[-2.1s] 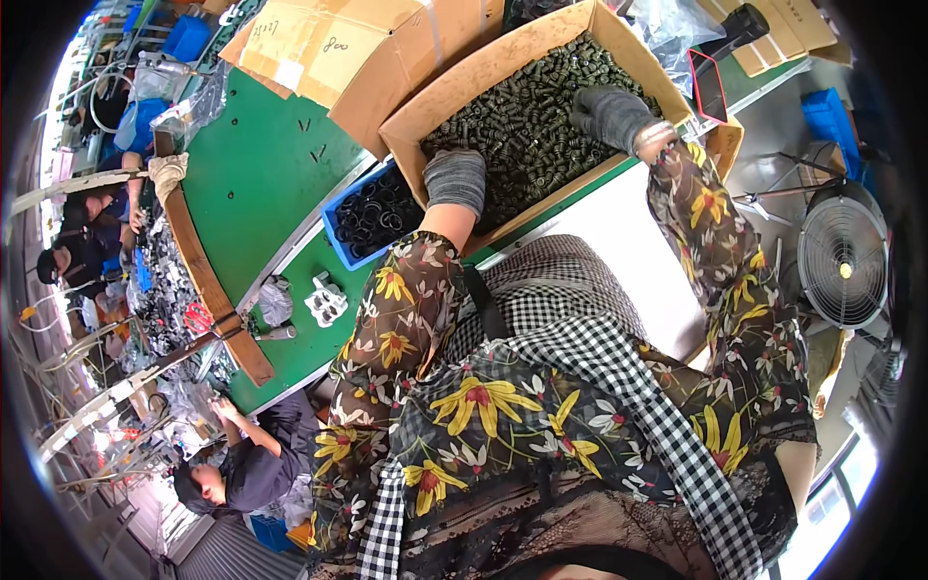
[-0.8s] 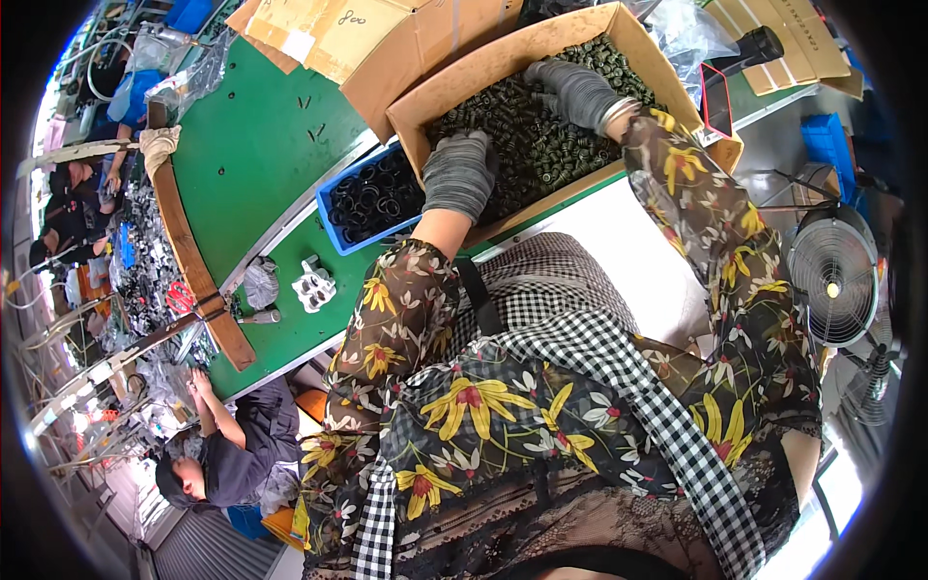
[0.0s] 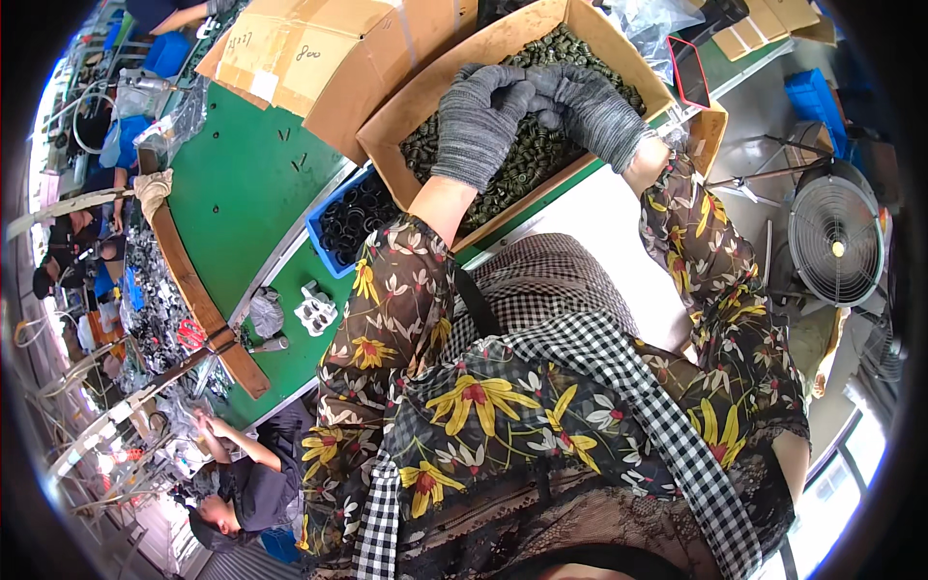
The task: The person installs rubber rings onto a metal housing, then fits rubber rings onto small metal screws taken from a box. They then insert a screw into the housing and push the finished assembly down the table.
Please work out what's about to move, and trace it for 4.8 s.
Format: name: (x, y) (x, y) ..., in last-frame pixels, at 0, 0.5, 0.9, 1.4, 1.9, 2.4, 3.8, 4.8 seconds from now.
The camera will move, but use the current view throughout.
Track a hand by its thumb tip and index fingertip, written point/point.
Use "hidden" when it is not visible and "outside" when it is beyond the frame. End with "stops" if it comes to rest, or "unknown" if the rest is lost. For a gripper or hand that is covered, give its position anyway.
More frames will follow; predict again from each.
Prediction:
left hand: (526, 86)/(517, 73) (553, 81)/(535, 40) (514, 121)/(512, 108) (518, 144)/(517, 133) (525, 143)/(513, 135) (525, 138)/(520, 128) (520, 118)/(519, 119) (488, 164)/(482, 153)
right hand: (541, 71)/(526, 79) (565, 72)/(545, 77) (605, 66)/(596, 57) (601, 72)/(598, 63) (599, 74)/(596, 64) (599, 74)/(598, 64) (553, 106)/(547, 92) (494, 151)/(497, 157)

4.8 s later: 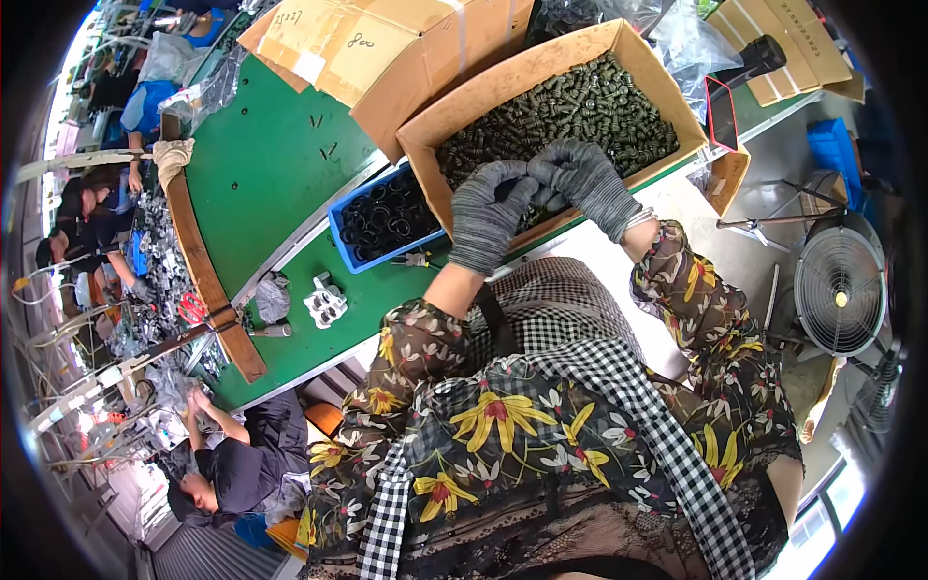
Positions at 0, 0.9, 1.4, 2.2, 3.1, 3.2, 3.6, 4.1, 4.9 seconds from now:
left hand: (524, 179)/(519, 167) (491, 180)/(493, 172) (496, 137)/(490, 134) (526, 110)/(518, 110) (504, 119)/(497, 108) (481, 135)/(482, 128) (473, 182)/(475, 175) (480, 181)/(478, 173) (505, 137)/(496, 129)
right hand: (532, 167)/(533, 174) (521, 121)/(520, 118) (568, 98)/(570, 94) (565, 114)/(571, 107) (542, 75)/(546, 93) (541, 89)/(549, 86) (536, 113)/(523, 105) (517, 105)/(509, 99) (607, 118)/(610, 113)

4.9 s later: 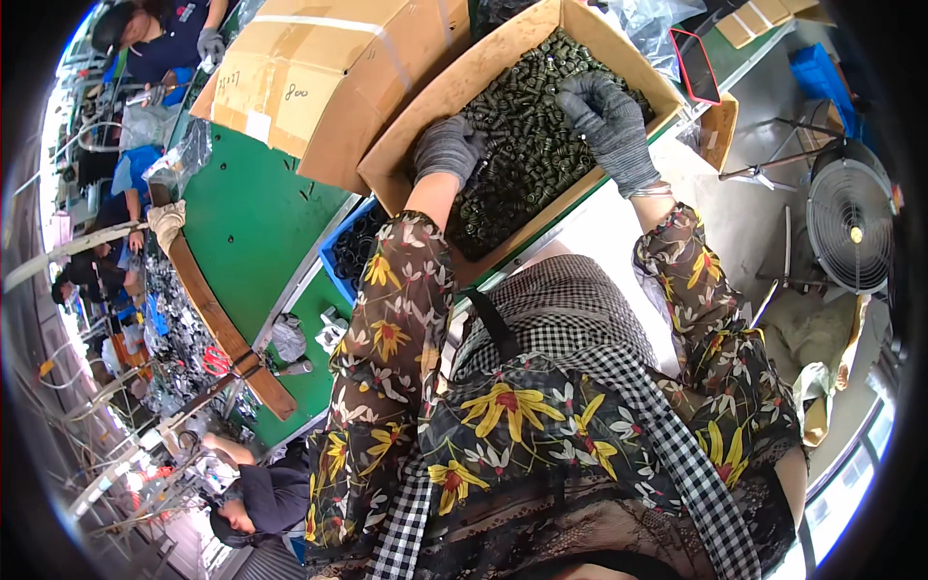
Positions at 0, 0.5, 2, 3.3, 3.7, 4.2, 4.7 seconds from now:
small dark metal screw: hidden hidden (536, 119) (482, 97) hidden hidden hidden
left hand: (489, 138)/(479, 131) (483, 144)/(469, 136) (513, 109)/(517, 109) (470, 106)/(473, 88) (472, 103)/(470, 91) (436, 156)/(437, 153) (442, 161)/(439, 156)
right hand: (581, 105)/(584, 100) (569, 105)/(575, 97) (549, 101)/(536, 105) (494, 97)/(499, 103) (491, 97)/(490, 116) (545, 116)/(556, 110) (540, 123)/(541, 114)

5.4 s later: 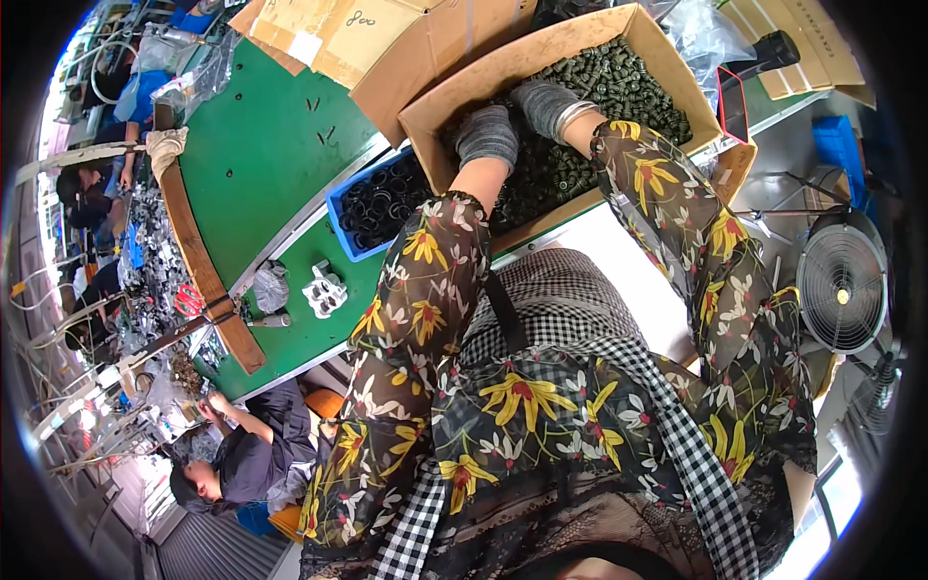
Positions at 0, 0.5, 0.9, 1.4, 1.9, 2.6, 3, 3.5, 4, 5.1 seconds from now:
left hand: (500, 124)/(494, 115) (507, 128)/(500, 119) (516, 141)/(501, 133) (489, 161)/(484, 154) (517, 125)/(498, 117) (486, 142)/(472, 133) (507, 121)/(499, 106) (509, 111)/(507, 93) (467, 101)/(460, 93) (503, 109)/(489, 102)
right hand: (529, 107)/(519, 100) (536, 118)/(520, 107) (539, 123)/(526, 104) (553, 121)/(553, 104) (564, 109)/(561, 91) (546, 136)/(533, 119) (518, 125)/(519, 121) (527, 104)/(513, 108) (587, 69)/(574, 71) (603, 116)/(613, 117)

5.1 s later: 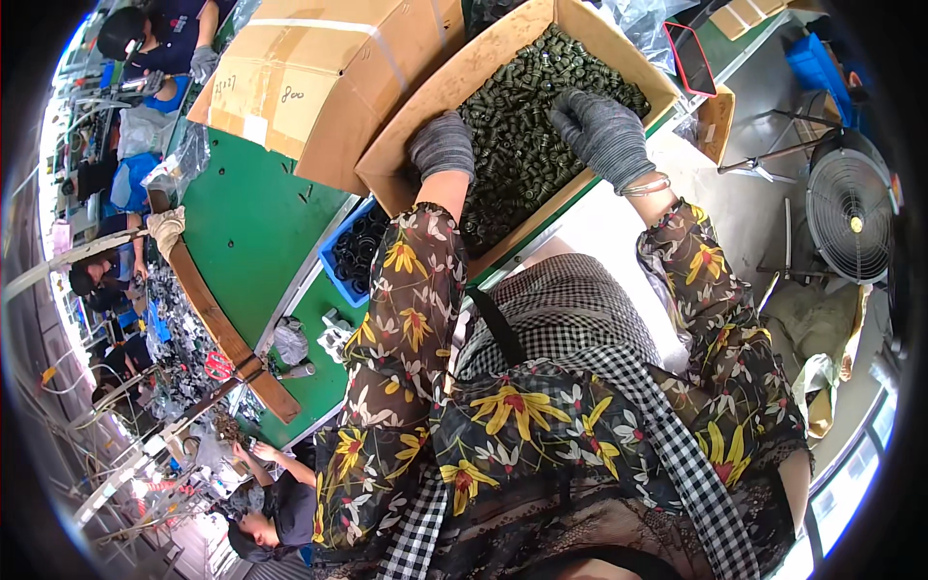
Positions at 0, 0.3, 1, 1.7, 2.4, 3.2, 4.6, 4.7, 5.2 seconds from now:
small dark metal screw: hidden hidden (523, 74) (535, 103) (529, 103) (452, 103) hidden hidden hidden
left hand: (465, 130)/(449, 125) (454, 127)/(444, 128) (431, 104)/(426, 102) (462, 140)/(439, 135) (444, 133)/(436, 138) (456, 119)/(437, 109) (407, 174)/(402, 167) stops
right hand: (555, 115)/(567, 112) (556, 115)/(568, 113) (530, 86)/(526, 83) (545, 113)/(552, 101) (539, 112)/(547, 102) (468, 107)/(471, 98) (460, 161)/(446, 161) (463, 161)/(449, 162) (486, 108)/(473, 107)

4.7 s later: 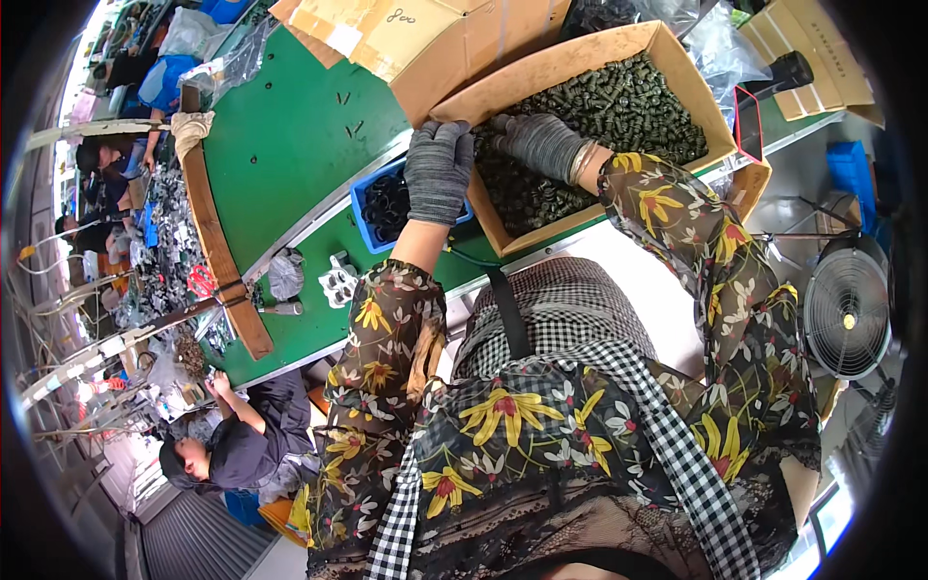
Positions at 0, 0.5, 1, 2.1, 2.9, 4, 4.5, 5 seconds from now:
left hand: (466, 136)/(463, 128) (468, 133)/(464, 123) (471, 132)/(468, 125) (478, 133)/(476, 125) (519, 92)/(513, 94) (528, 92)/(523, 94) (506, 129)/(496, 121) (513, 183)/(488, 143)
right hand: (517, 142)/(502, 140) (552, 102)/(539, 97) (527, 109)/(525, 105) (567, 93)/(572, 84) (596, 119)/(602, 110) (567, 120)/(566, 107) (515, 130)/(514, 124) (510, 168)/(490, 163)

